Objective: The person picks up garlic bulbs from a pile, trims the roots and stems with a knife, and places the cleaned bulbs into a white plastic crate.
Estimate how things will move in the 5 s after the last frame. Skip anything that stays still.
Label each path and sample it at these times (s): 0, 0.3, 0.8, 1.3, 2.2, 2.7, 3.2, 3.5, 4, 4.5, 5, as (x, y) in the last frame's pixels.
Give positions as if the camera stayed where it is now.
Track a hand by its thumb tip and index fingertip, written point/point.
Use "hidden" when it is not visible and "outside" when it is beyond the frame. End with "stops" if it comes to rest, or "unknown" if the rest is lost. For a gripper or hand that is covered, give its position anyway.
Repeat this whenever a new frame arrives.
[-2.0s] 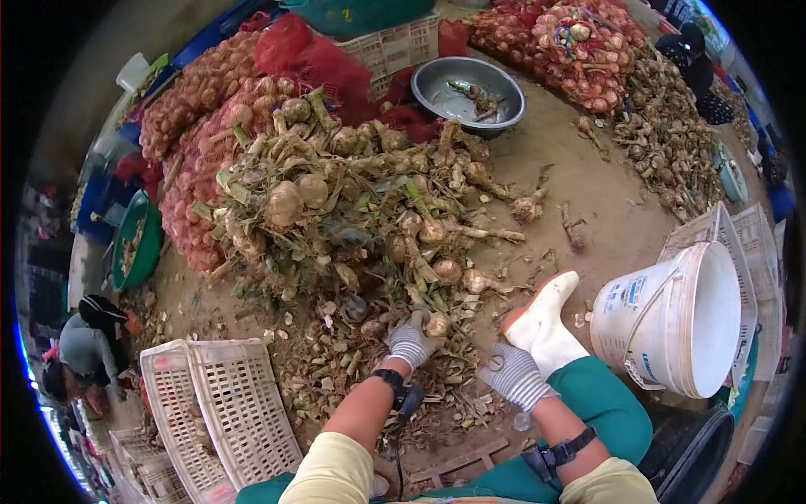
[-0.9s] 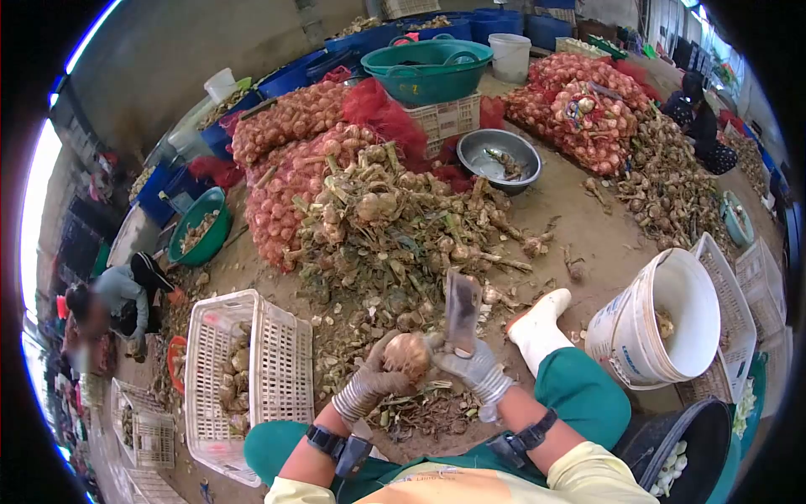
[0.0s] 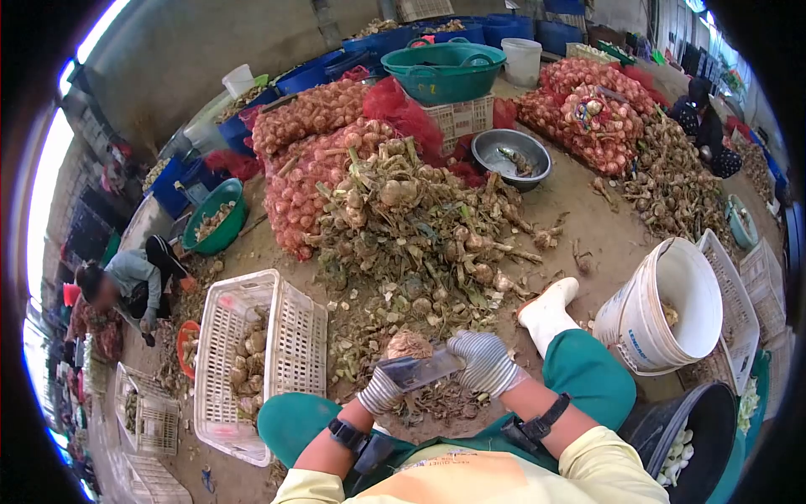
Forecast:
broad-bladed knife: (426, 368) (486, 326) (419, 361) hidden hidden (449, 335) (445, 312) (425, 345) (417, 377) (397, 371) (406, 369)
garlic bulb: (408, 349) (390, 350) (397, 349) (257, 306) hidden hidden hidden hidden hidden hidden hidden
garlic bulb: hidden hidden hidden hidden (409, 332) (398, 348) (403, 352) (391, 356) (402, 357) (397, 352) (408, 352)
left hand: (423, 381)/(424, 356) (411, 367)/(412, 347) (412, 370)/(416, 355) (245, 300)/(258, 296) (413, 319)/(413, 329) (407, 345)/(403, 332) (416, 368)/(392, 326) (405, 368)/(401, 344) (389, 353)/(416, 345) (391, 355)/(412, 351) (407, 355)/(420, 351)
right hand: (456, 365)/(452, 352) (494, 327)/(490, 322) (449, 362)/(445, 352) (505, 328)/(513, 315) (500, 315)/(500, 317) (459, 350)/(466, 348) (425, 345)/(422, 339) (432, 362)/(438, 355) (448, 362)/(441, 351) (432, 365)/(435, 360) (440, 366)/(442, 361)

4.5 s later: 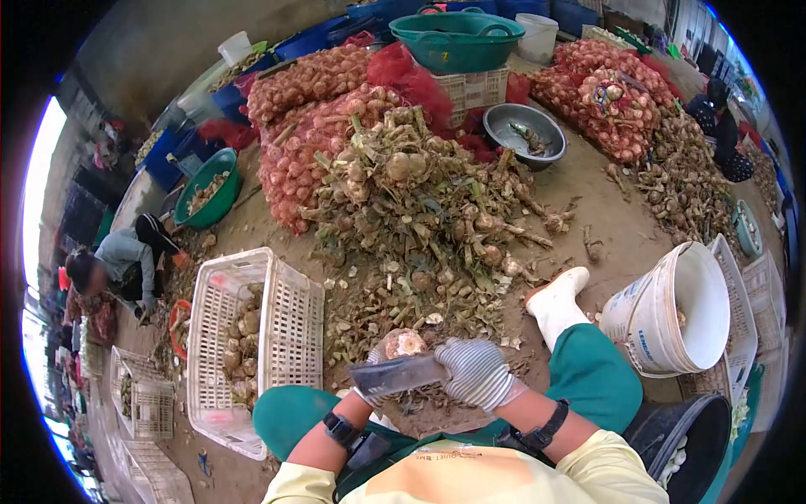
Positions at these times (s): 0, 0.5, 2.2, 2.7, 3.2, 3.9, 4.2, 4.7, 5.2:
broad-bladed knife: (405, 374) (415, 372) hidden (491, 312) (478, 308) (468, 315) (468, 296) (393, 385) (510, 317)
garlic bulb: (403, 346) (414, 345) (370, 340) hidden hidden hidden hidden hidden hidden
garlic bulb: hidden hidden hidden hidden (407, 294) (377, 356) (385, 354) (381, 353) (381, 363)
left hand: (396, 350)/(419, 345) (413, 350)/(427, 345) (370, 333)/(373, 328) (390, 273)/(383, 257) (411, 294)/(402, 286) (392, 377)/(379, 340) (409, 375)/(382, 339) (394, 363)/(407, 350) (369, 345)/(384, 340)
right hand: (444, 369)/(447, 363) (454, 370)/(455, 365) (479, 345)/(483, 335) (507, 339)/(512, 332) (486, 335)/(492, 332) (458, 355)/(465, 344) (427, 352)/(427, 339) (436, 381)/(436, 372) (503, 330)/(503, 326)

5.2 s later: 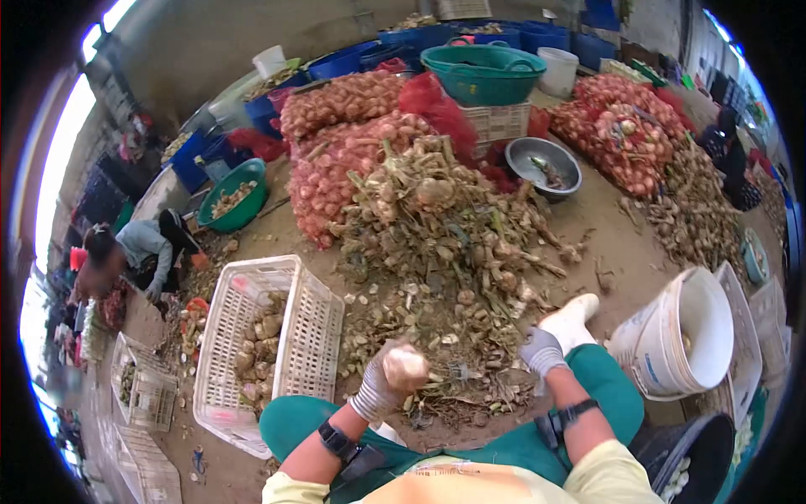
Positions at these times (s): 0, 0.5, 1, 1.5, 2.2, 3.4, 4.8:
broad-bladed knife: (524, 335) (515, 321) (507, 318) (499, 316) hidden (484, 328) (448, 384)
garlic bulb: (404, 367) (243, 315) hidden hidden hidden hidden hidden
garlic bulb: hidden hidden hidden (464, 311) (441, 353) (265, 286) hidden
left hand: (394, 348)/(409, 345) (284, 289)/(293, 292) (462, 297)/(465, 286) (475, 332)/(470, 301) (432, 326)/(446, 331) (315, 249)/(312, 249) (438, 377)/(440, 352)
right hand: (517, 347)/(517, 343) (524, 343)/(527, 337) (525, 326)/(525, 327) (515, 330)/(515, 329) (540, 336)/(542, 330) (492, 356)/(500, 348) (474, 375)/(476, 365)

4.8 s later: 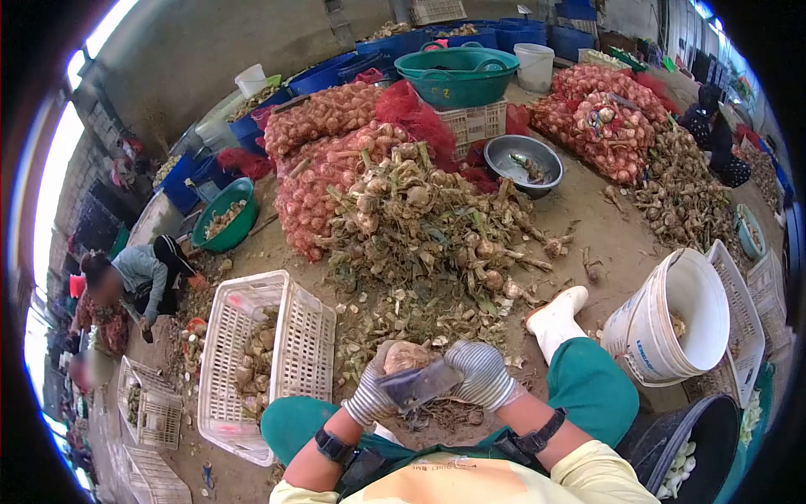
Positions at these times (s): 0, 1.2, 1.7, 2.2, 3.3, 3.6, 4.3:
broad-bladed knife: (426, 383) (463, 311) (435, 357) (494, 337) hidden hidden hidden
garlic bulb: (407, 360) (422, 370) (410, 392) (308, 328) hidden hidden hidden
garlic bulb: hidden hidden hidden hidden (367, 221) (366, 223) (371, 290)
left hand: (413, 376)/(416, 352) (425, 376)/(419, 341) (421, 371)/(432, 373) (321, 326)/(318, 315) (367, 235)/(357, 221) (367, 233)/(349, 222) (385, 301)/(368, 286)
right hand: (450, 373)/(451, 363) (440, 354)/(434, 346) (448, 366)/(452, 357) (505, 363)/(510, 352) (500, 357)/(501, 349) (501, 357)/(506, 348) (490, 349)/(493, 345)

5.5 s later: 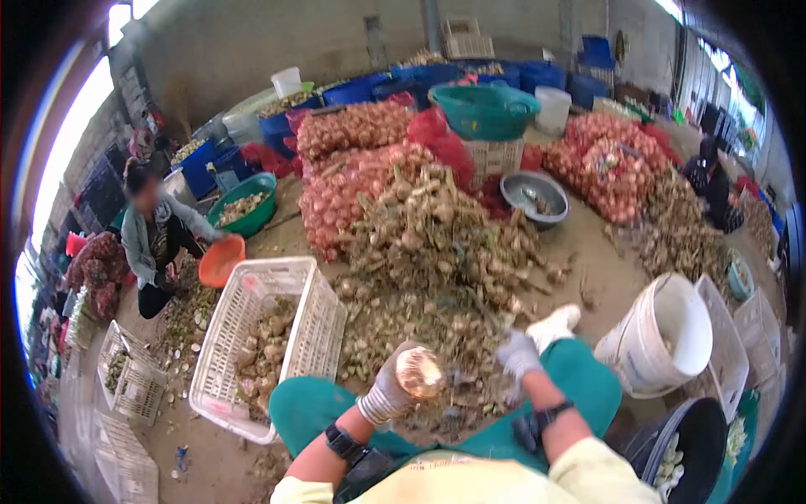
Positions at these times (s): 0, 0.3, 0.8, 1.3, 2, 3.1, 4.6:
broad-bladed knife: (491, 321) (402, 379) (502, 312) (466, 323) (488, 322) (457, 316) (494, 316)
garlic bulb: (419, 372) (397, 355) (402, 361) (415, 359) hidden hidden hidden
garlic bulb: hidden hidden hidden hidden (439, 290) (451, 306) hidden
left hand: (422, 373)/(427, 356) (389, 342)/(411, 343) (385, 342)/(405, 342) (420, 353)/(413, 338) (327, 268)/(320, 251) (458, 319)/(452, 303) (403, 300)/(394, 293)
right hand: (493, 348)/(499, 337) (439, 382)/(438, 377) (489, 355)/(493, 344) (454, 353)/(455, 344) (487, 348)/(490, 345) (479, 322)/(482, 319) (484, 336)/(495, 335)

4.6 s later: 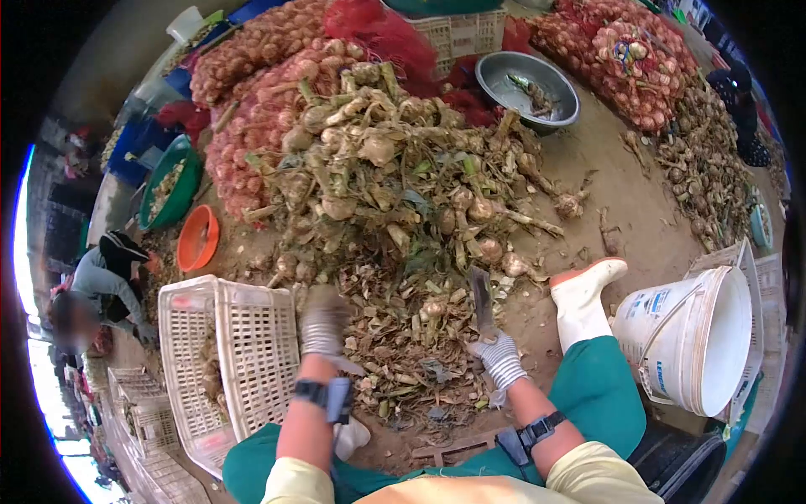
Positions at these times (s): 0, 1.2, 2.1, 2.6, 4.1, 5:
broad-bladed knife: (482, 305) (490, 328) (483, 398) (443, 409) (427, 345) (414, 420)
garlic bulb: (435, 306) (419, 419) (420, 425) (395, 411) hidden hidden
garlic bulb: hidden hidden hidden hidden (342, 312) (395, 410)
left hand: (344, 305)/(332, 291) (427, 416)/(419, 393) (444, 425)/(416, 401) (388, 395)/(403, 395) (339, 312)/(343, 301) (394, 426)/(399, 406)
right hand: (468, 346)/(485, 330) (506, 364)/(505, 351) (452, 451)/(458, 424) (446, 419)/(457, 406) (437, 367)/(448, 357) (458, 409)/(454, 398)

